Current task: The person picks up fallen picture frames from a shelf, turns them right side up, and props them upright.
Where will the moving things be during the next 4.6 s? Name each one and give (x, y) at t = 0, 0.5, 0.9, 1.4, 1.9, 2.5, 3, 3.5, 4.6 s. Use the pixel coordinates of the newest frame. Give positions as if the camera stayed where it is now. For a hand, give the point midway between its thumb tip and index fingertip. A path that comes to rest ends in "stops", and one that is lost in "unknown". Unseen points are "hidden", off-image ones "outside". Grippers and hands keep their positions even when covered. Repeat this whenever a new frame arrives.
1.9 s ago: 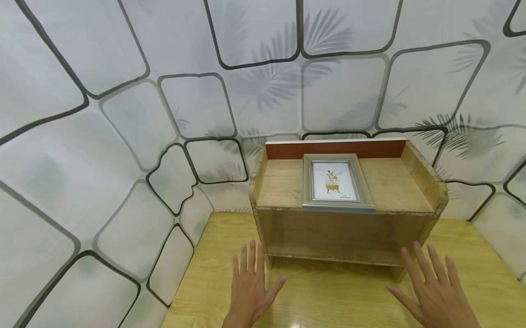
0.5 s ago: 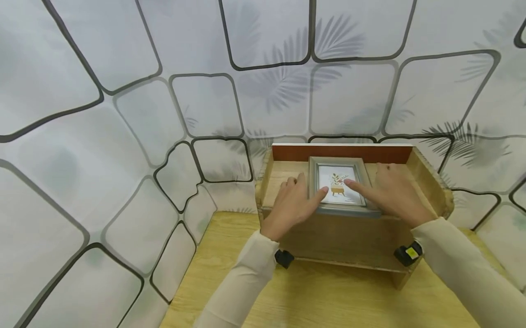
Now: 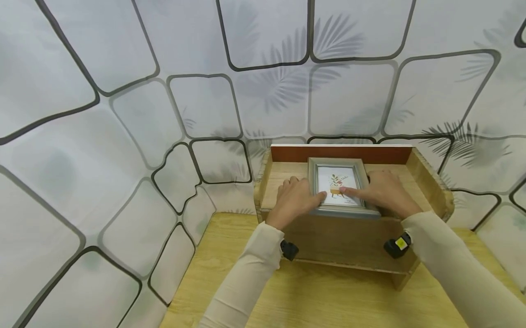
silver picture frame with plant print: (340, 186) (339, 185) (340, 180) (344, 164) (345, 147) (346, 147) (347, 151) stops
left hand: (317, 197) (314, 196) (314, 191) (317, 174) (318, 156) (316, 154) (316, 156) (314, 152) (316, 159)
right hand: (354, 189) (351, 188) (351, 182) (358, 157) (366, 142) (368, 140) (369, 145) (365, 119) (324, 125)

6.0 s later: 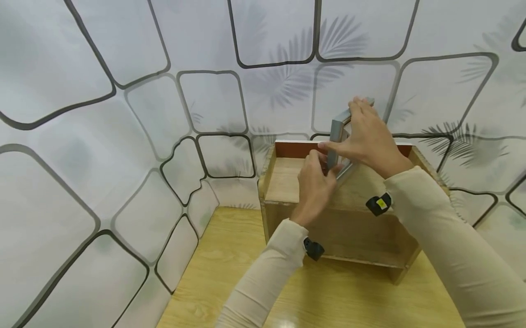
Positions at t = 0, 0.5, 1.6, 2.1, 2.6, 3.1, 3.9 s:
silver picture frame with plant print: (348, 142) (349, 142) (348, 148) (349, 148) (348, 148) (342, 149) (333, 150)
left hand: (334, 163) (342, 164) (329, 169) (336, 178) (318, 174) (305, 172) (303, 173)
right hand: (336, 123) (339, 125) (340, 124) (341, 124) (339, 124) (327, 124) (314, 126)

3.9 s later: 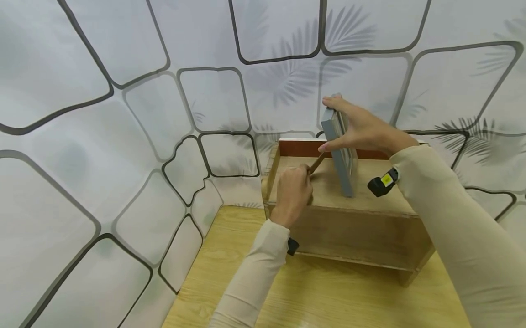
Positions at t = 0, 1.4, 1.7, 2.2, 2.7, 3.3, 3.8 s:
left hand: (309, 173) (338, 165) (340, 166) (334, 166) (328, 163) (321, 154) (320, 151)
right hand: (320, 124) (328, 90) (328, 97) (331, 99) (337, 102) (349, 101) (360, 99)

